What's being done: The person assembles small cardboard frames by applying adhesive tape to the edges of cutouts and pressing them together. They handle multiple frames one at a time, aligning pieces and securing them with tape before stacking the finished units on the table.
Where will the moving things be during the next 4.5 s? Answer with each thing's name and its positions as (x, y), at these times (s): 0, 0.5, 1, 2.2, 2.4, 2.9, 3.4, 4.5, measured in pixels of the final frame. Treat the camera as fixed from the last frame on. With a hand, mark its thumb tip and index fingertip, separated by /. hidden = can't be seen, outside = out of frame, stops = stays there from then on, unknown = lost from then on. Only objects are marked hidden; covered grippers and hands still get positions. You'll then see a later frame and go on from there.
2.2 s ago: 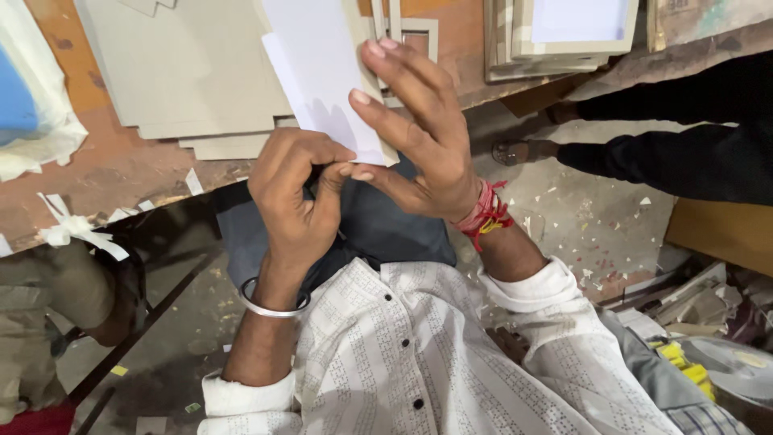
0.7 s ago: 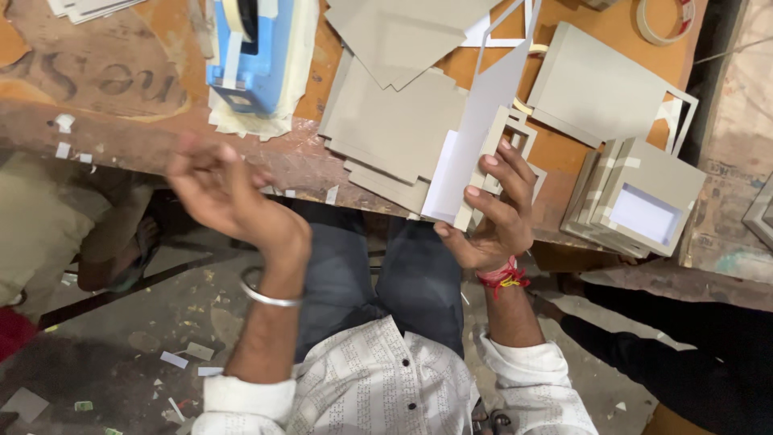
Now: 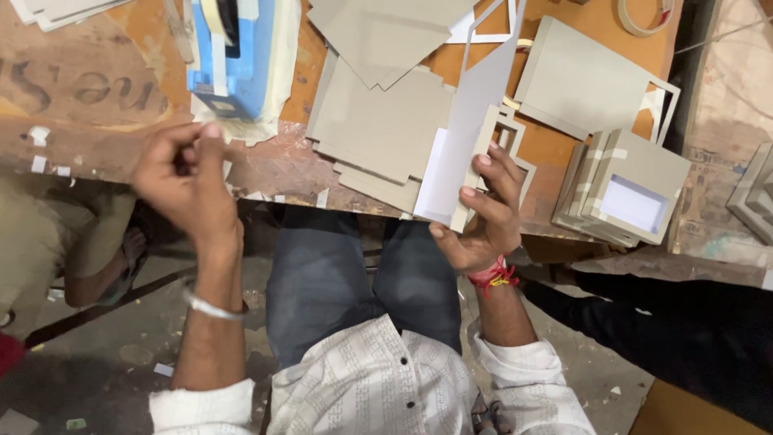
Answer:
piece of white tape: hidden (104, 62) (143, 138) (137, 171) (139, 183) (118, 168) (93, 149) hidden
piece of white tape: hidden (207, 83) (212, 115) (216, 164) stops
left hand: (216, 123)/(210, 128) (221, 109)/(102, 73) (211, 134)/(140, 133) (206, 164)/(144, 169) (190, 169)/(130, 179) (188, 54)/(80, 14) (178, 144)/(100, 145) (194, 81)/(44, 41)

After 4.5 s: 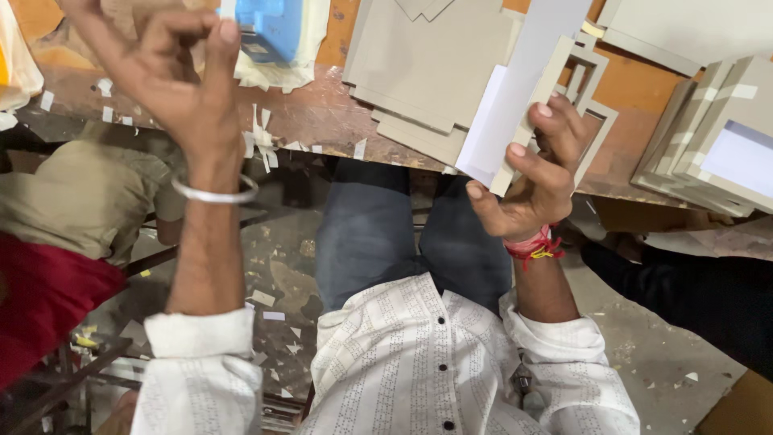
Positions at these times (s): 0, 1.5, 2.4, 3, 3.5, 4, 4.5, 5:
grey cardboard box with window cutout: (525, 91) (504, 111) (504, 117) (509, 124) (518, 127) (514, 115) (544, 116) (551, 114)
piece of white tape: hidden (413, 155) (450, 132) (424, 103) (358, 112) (443, 142) (468, 132) (463, 144)
piece of white tape: hidden (463, 196) (479, 188) (482, 177) hidden hidden hidden hidden
left hand: (234, 31)/outside (465, 189)/(413, 145) (484, 196)/(461, 108) (443, 151)/(412, 96) (415, 156)/(352, 108) (477, 163)/(482, 140) (499, 173)/(481, 117) (502, 178)/(480, 130)
right hand: (469, 182)/(514, 149) (456, 185)/(483, 150) (489, 180)/(484, 150) (484, 178)/(512, 147) (470, 202)/(485, 189) (462, 173)/(482, 164) (482, 178)/(503, 174) (485, 179)/(506, 178)

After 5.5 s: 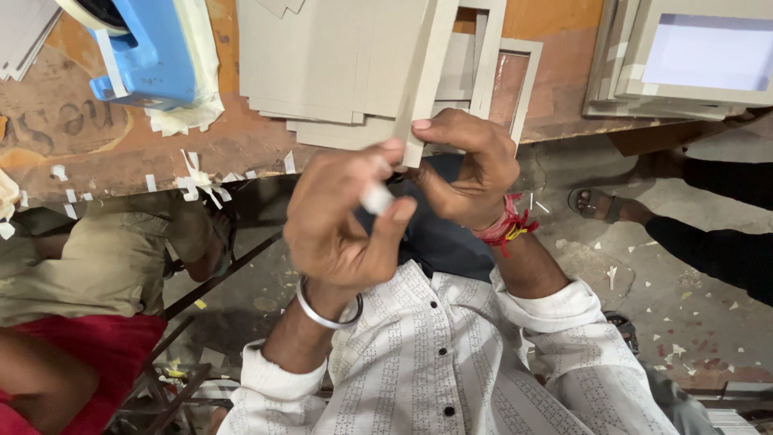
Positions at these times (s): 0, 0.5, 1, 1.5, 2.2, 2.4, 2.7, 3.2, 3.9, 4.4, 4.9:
grey cardboard box with window cutout: (428, 70) (414, 76) (413, 72) (404, 59) (381, 44) (367, 60) (312, 75) (408, 173) (389, 77) (396, 74) (399, 72)
piece of white tape: (376, 197) (395, 174) (393, 157) (387, 149) hidden hidden hidden hidden hidden hidden hidden
left hand: (404, 186)/(362, 160) (392, 173)/(295, 97) (385, 158)/(300, 98) (386, 146)/(326, 99) (356, 144)/(317, 89) (335, 161)/(308, 120) (332, 175)/(319, 145) (379, 211)/(380, 190) (361, 98)/(319, 59) (369, 147)/(351, 119) (364, 143)/(356, 121)
right hand: (405, 155)/(428, 124) (394, 154)/(407, 121) (402, 152)/(406, 122) (394, 186)/(403, 116) (375, 165)/(361, 123) (366, 172)/(340, 146) (362, 176)/(331, 150) (394, 147)/(408, 110) (411, 138)/(406, 132) (398, 141)/(399, 127) (388, 150)/(394, 125)

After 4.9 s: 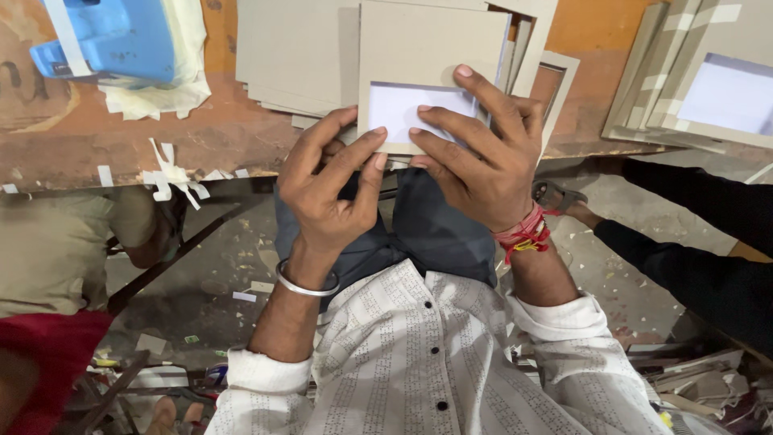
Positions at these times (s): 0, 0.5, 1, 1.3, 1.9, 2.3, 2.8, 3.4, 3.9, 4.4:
piece of white tape: hidden hidden hidden (52, 26) outside (179, 157) (264, 146) (304, 142) (321, 136) (335, 135)
piece of white tape: hidden hidden hidden hidden (76, 49) (236, 139) (306, 125) (348, 155) (377, 176) hidden
left hand: (381, 152)/(379, 130) (382, 155)/(376, 137) (56, 68)/(49, 47) (86, 76)/(91, 89) (89, 82)/outside (271, 165)/(157, 167) (357, 162)/(257, 146) (368, 167)/(297, 140) (372, 160)/(316, 133) (376, 160)/(331, 133)
right hand: (406, 162)/(416, 136) (411, 158)/(419, 140) (416, 156)/(422, 141) (418, 156)/(424, 141) (413, 155)/(421, 140) (410, 158)/(417, 141) (406, 159)/(415, 141) (413, 155)/(419, 143) (414, 153)/(421, 141) (425, 149)/(417, 129)

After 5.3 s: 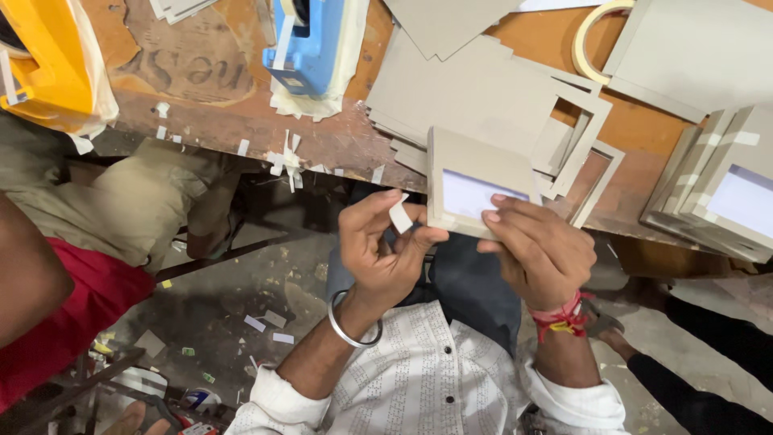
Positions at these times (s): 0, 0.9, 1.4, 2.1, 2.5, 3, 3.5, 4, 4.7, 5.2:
grey cardboard box with window cutout: (481, 184) (486, 157) (487, 146) (485, 138) (477, 144) (482, 145) (475, 149) (470, 165) (487, 179) (493, 117)
piece of white tape: (400, 217) (379, 98) (452, 169) (448, 169) (431, 181) (422, 204) (463, 197) (462, 215) (469, 145) (475, 83)
left hand: (442, 235)/(393, 193) (433, 153)/(375, 101) (443, 191)/(449, 155) (430, 170)/(440, 148) (426, 170)/(433, 157) (439, 256)/(425, 214) (456, 203)/(450, 217) (457, 217)/(452, 223) (465, 229)/(450, 209) (464, 156)/(443, 95)
right hand: (470, 238)/(493, 220) (440, 244)/(447, 222) (472, 210)/(501, 107) (474, 196)/(505, 132) (477, 202)/(501, 147) (478, 203)/(505, 150) (472, 203)/(500, 156) (481, 230)/(500, 175) (459, 257)/(497, 209) (439, 256)/(468, 213)

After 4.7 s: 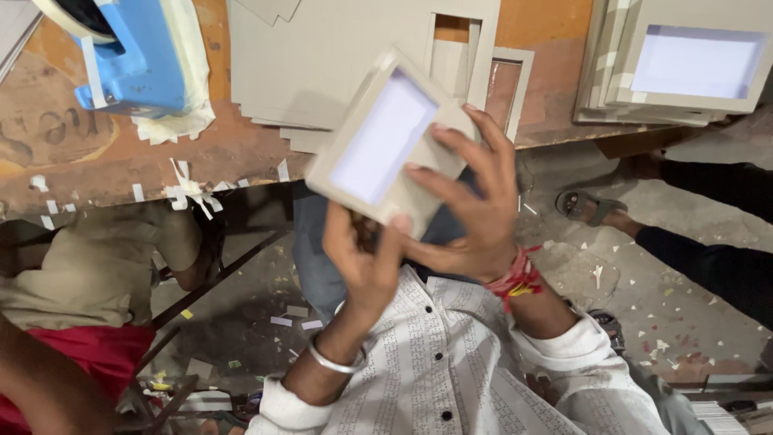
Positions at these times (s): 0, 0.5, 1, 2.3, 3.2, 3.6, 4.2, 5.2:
grey cardboard box with window cutout: (390, 145) (362, 76) (373, 80) (377, 84) (378, 84) (378, 86) (376, 92) (383, 104)
piece of white tape: (354, 117) (322, 47) (351, 30) (360, 34) (360, 32) (362, 35) (367, 37) (373, 54)
piece of white tape: hidden hidden hidden hidden hidden hidden (102, 134) (299, 160)
left hand: (385, 209)/(369, 189) (352, 132)/(290, 77) (359, 154)/(346, 123) (363, 152)/(346, 130) (361, 149)/(346, 127) (142, 141)/(117, 129) (94, 138)/(92, 142) (351, 188)/(294, 164)
right hand: (392, 238)/(408, 177) (376, 242)/(381, 192) (379, 154)/(349, 59) (400, 155)/(414, 129) (397, 150)/(380, 114) (402, 153)/(377, 115) (401, 159)/(377, 117) (397, 167)/(379, 131)

